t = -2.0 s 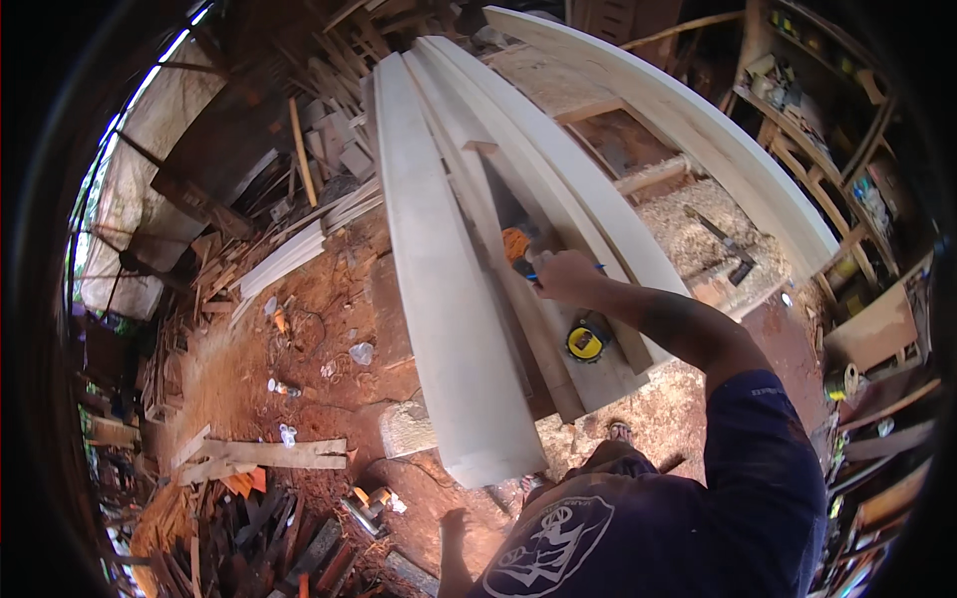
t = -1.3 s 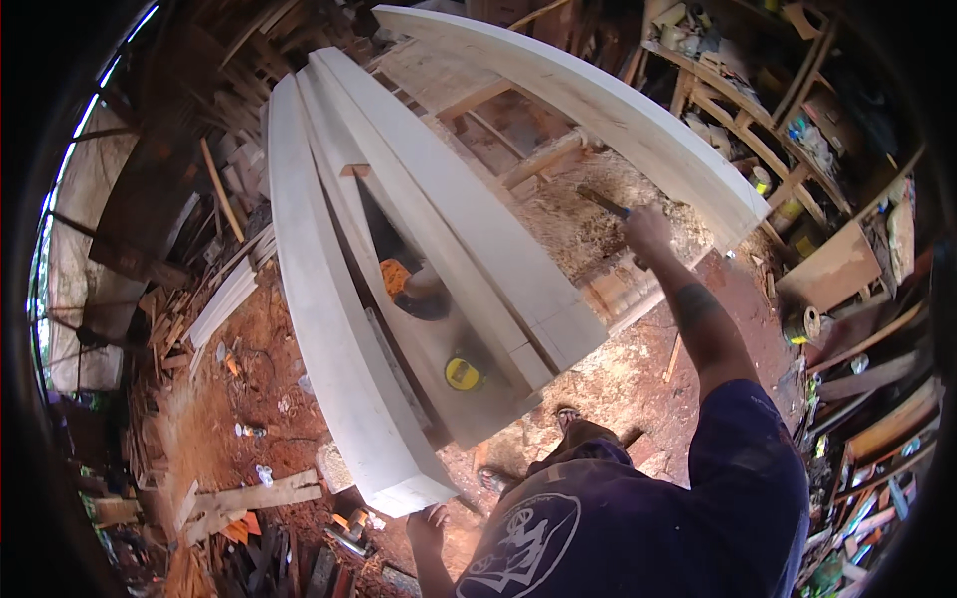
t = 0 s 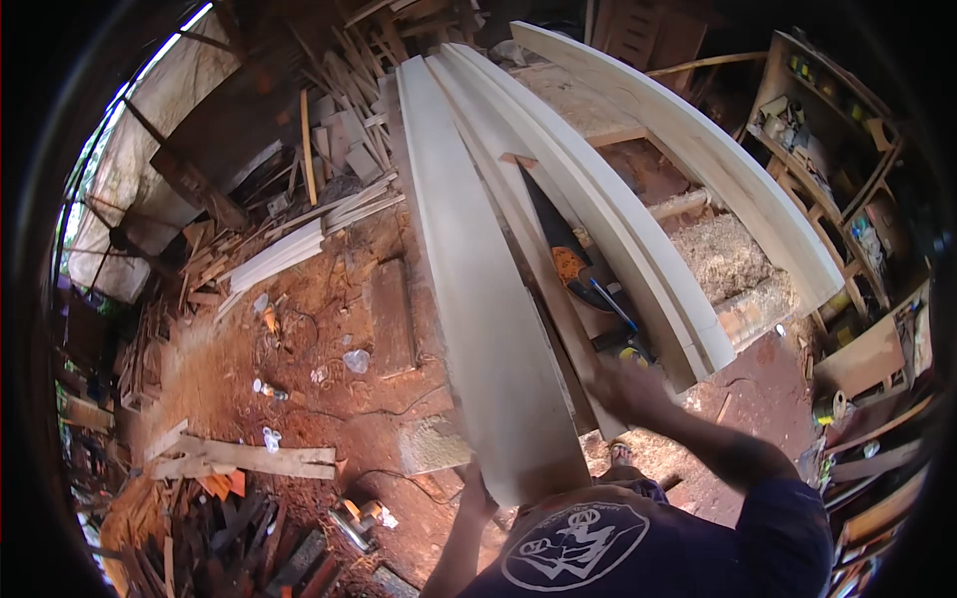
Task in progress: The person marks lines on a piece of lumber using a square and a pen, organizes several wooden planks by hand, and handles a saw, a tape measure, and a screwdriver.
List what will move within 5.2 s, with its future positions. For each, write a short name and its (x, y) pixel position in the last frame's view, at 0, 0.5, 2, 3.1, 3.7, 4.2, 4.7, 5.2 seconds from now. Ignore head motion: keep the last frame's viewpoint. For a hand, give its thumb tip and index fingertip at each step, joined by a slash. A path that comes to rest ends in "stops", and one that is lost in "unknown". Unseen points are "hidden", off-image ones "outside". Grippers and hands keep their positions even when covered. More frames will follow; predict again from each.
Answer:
pale wooden plank: (476, 284) (494, 284) (704, 211) stops
left hand: (480, 457)/(501, 449) (523, 461)/(520, 437) (787, 334)/(774, 341) (763, 381)/(759, 385) (859, 337)/(856, 337) (857, 269)/(849, 275) (791, 176)/(783, 181) (707, 110)/(701, 116)
right hand: (589, 386)/(599, 374) (581, 442)/(594, 422) (803, 300)/(799, 297) (767, 444)/(770, 445) (808, 409)/(806, 406) (817, 263)/(814, 267) (805, 251)/(808, 253) (708, 146)/(708, 150)

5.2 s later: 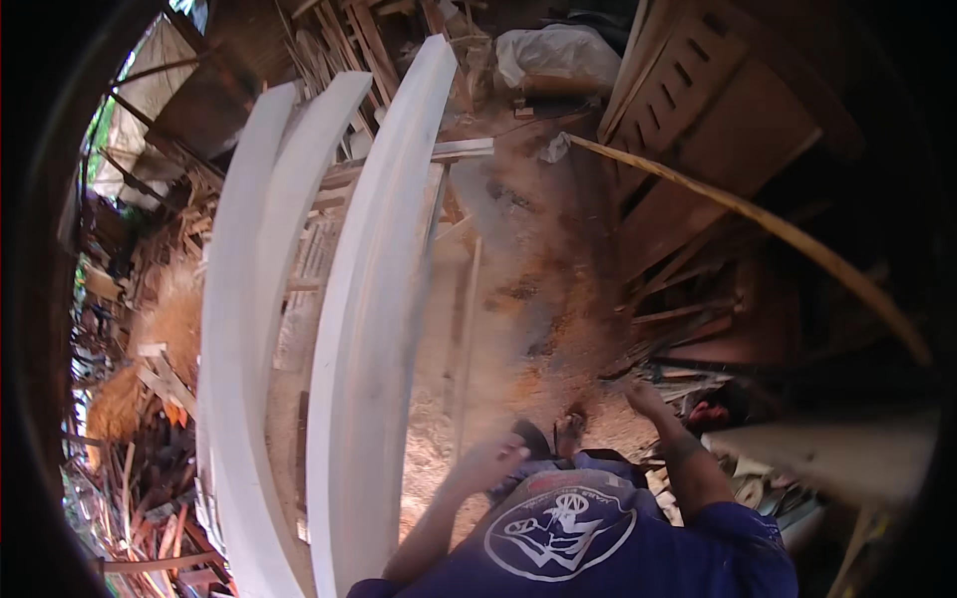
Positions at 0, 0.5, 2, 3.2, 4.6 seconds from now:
pale wooden plank: (232, 336) (232, 336) (232, 336) (261, 165) (377, 132)
left hand: (531, 452)/(523, 442) (533, 204)/(529, 209) (405, 25)/(404, 31) (285, 88)/(286, 101) (425, 88)/(409, 95)
right hand: (634, 393)/(639, 393) (649, 248)/(651, 246) (389, 40)/(390, 45) (263, 105)/(261, 114) (408, 46)/(388, 59)

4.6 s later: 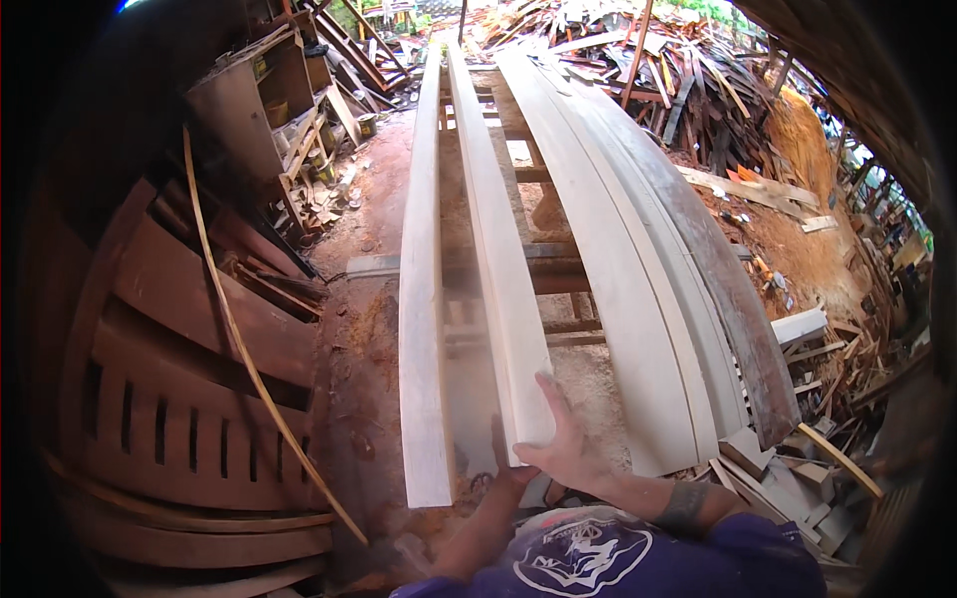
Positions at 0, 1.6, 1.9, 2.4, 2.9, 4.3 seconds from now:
pale wooden plank: (493, 239) (329, 198) stops
pale wooden plank: (613, 254) (631, 269) (593, 260) (591, 279) (355, 234) (355, 234)
pale wooden plank: (680, 277) (680, 277) (680, 277) (680, 277) (680, 277) (751, 282)
left hand: (497, 417)/(526, 401) (622, 416)/(625, 420) (603, 434)/(624, 433) (587, 426)/(615, 433) (626, 471)/(625, 482) (770, 377)/(755, 379)
right hand: (521, 446)/(546, 374) (692, 422)/(709, 418) (628, 449)/(659, 421) (629, 445)/(656, 418) (739, 440)/(732, 446) (812, 363)/(796, 376)

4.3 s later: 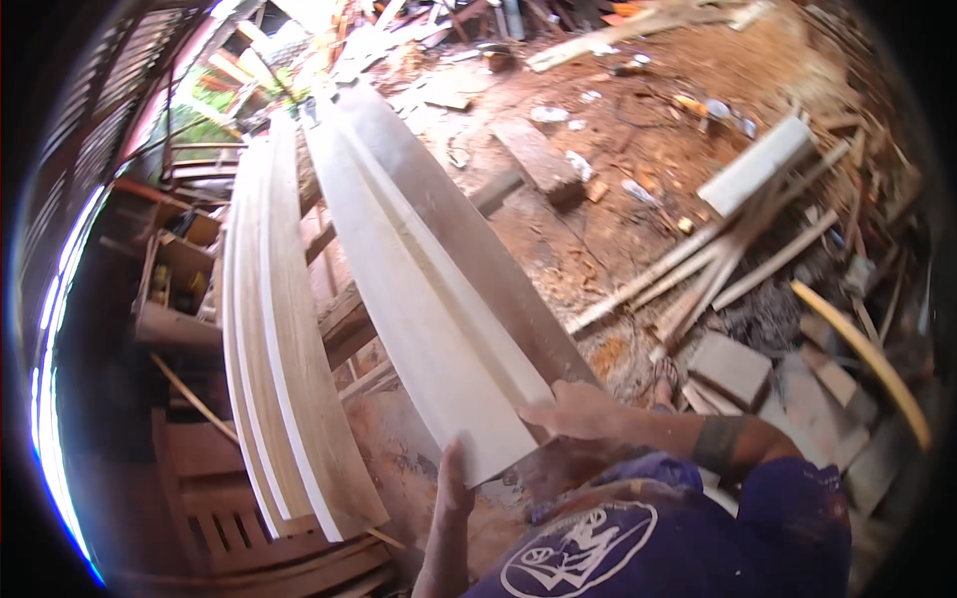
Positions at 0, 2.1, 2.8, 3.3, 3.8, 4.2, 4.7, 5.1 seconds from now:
pale wooden plank: (419, 299) (332, 136) stops
blue pen: hidden hidden hidden (325, 87) (325, 87) (328, 96) (318, 102) (310, 107)
left hand: (447, 444)/(471, 427) (448, 102)/(442, 107) (410, 72)/(410, 79) (362, 89)/(361, 93) (335, 106)/(335, 109) (322, 99)/(317, 102) (312, 109)/(305, 112) (304, 109)/(296, 108)
right hand: (519, 416)/(548, 410) (695, 142)/(705, 150) (491, 40)/(496, 43) (390, 76)/(398, 73) (332, 84)/(338, 84) (327, 97)/(330, 96) (302, 107)/(293, 109) (307, 109)/(299, 114)

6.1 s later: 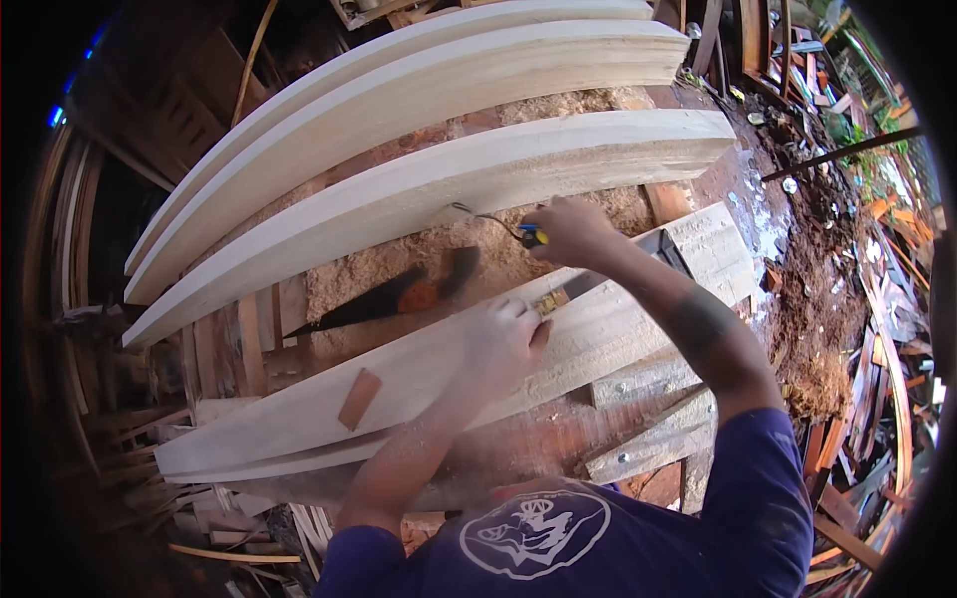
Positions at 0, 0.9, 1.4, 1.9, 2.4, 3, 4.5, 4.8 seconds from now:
pale wooden plank: (449, 374) (449, 374) (449, 374) (449, 374) (554, 328) (546, 333) (533, 470) (534, 481)
metal try square with black handle: (598, 275) (533, 231) (454, 245) stops
blue pen: (529, 230) (599, 215) (592, 212) stops
small brown wood piece: (359, 399) (359, 399) (359, 399) (361, 391) (390, 258) stops
left hand: (541, 326)/(532, 320) (488, 264)/(482, 247) (406, 272)/(397, 251) (367, 414)/(350, 394) (397, 334)/(386, 312) (389, 350)/(381, 357) (429, 544)/(428, 524) (407, 558)/(423, 529)
right hand: (536, 256)/(534, 231) (591, 231)/(608, 236) (620, 212)/(620, 192) (770, 270)/(764, 272) (734, 227)/(731, 220) (737, 204)/(726, 224) (786, 350)/(778, 366) (785, 370)/(779, 387)

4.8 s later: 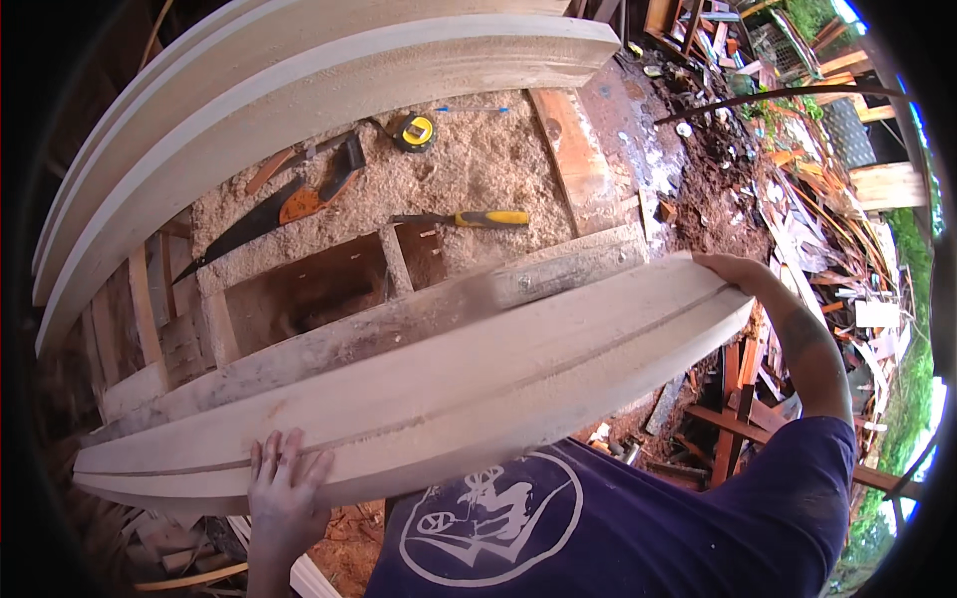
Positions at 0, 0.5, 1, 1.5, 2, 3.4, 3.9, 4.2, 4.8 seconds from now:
pale wooden plank: (441, 396) (455, 407) (479, 364) (460, 319) (466, 306) (417, 302) (384, 314) (354, 314) (416, 286)
left hand: (319, 504)/(325, 458) (326, 485)/(296, 430) (321, 469)/(257, 416) (284, 334)/(265, 330) (295, 295)/(269, 315) (330, 285)/(299, 295) (332, 253)/(343, 269) (328, 257)/(339, 255) (315, 283)/(299, 298)
right hand: (692, 252)/(688, 274) (716, 239)/(706, 262) (717, 258)/(705, 253) (707, 233)/(693, 235) (702, 257)/(685, 271) outside/(488, 594) outside outside (422, 447)/(415, 451)

